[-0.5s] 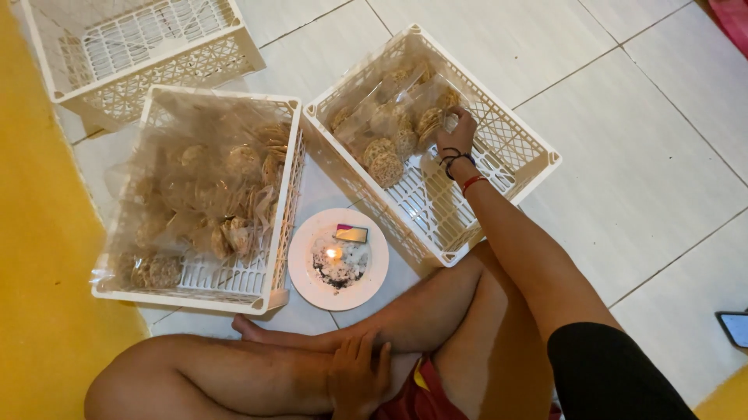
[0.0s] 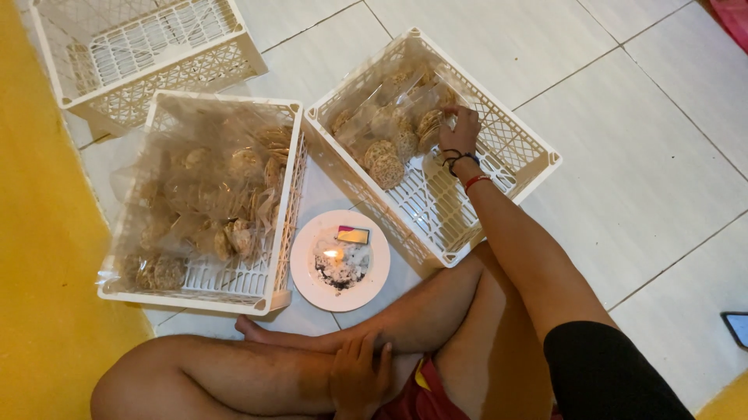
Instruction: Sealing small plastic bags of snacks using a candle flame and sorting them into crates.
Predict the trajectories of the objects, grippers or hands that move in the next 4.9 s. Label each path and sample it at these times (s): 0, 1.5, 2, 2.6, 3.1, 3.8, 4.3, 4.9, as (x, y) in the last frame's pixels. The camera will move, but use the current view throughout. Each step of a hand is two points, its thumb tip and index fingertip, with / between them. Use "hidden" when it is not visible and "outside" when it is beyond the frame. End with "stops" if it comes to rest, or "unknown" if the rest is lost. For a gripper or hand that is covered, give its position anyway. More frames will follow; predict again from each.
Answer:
clear plastic bag of round crackers: (432, 121) (442, 110) stops
clear plastic bag of round crackers: (158, 272) (158, 272) (158, 272) (158, 272) (139, 274) (132, 278) (138, 277) (152, 255)
left hand: (387, 348)/(376, 335) (251, 335)/(251, 315) (201, 304)/(185, 281) (128, 284)/(96, 278) (109, 284)/(112, 294) (88, 279)/(93, 291) (91, 275)/(97, 285) (154, 272)/(130, 265)
right hand: (446, 125)/(444, 111) (460, 190)/(454, 184) (466, 197)/(459, 190) (458, 200)/(453, 193) (461, 203)/(455, 196) (462, 202)/(456, 195) (461, 204)/(455, 196) (450, 210)/(443, 202)

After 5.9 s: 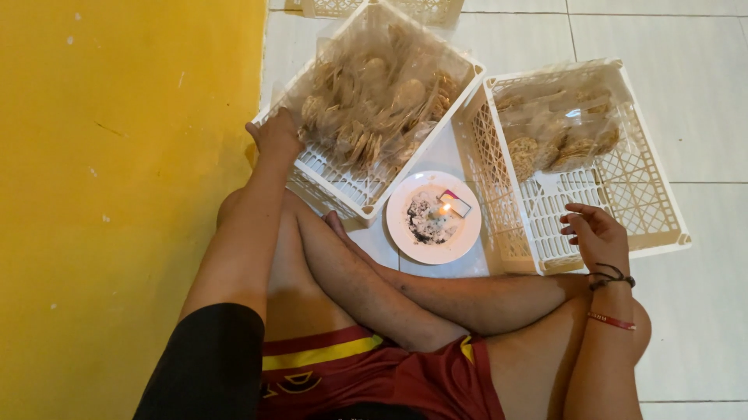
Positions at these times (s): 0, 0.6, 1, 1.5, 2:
clear plastic bag of round crackers: (299, 131) (306, 138) (297, 126) (378, 278) (430, 323)
left hand: (295, 149)/(288, 126) (298, 136)/(269, 107) (285, 132)/(229, 87) (362, 259)/(328, 210) (432, 314)/(436, 306)
right hand: (574, 220)/(569, 208) (574, 221)/(567, 208) (587, 223)/(582, 211) (545, 298)/(528, 266) (461, 315)/(434, 334)

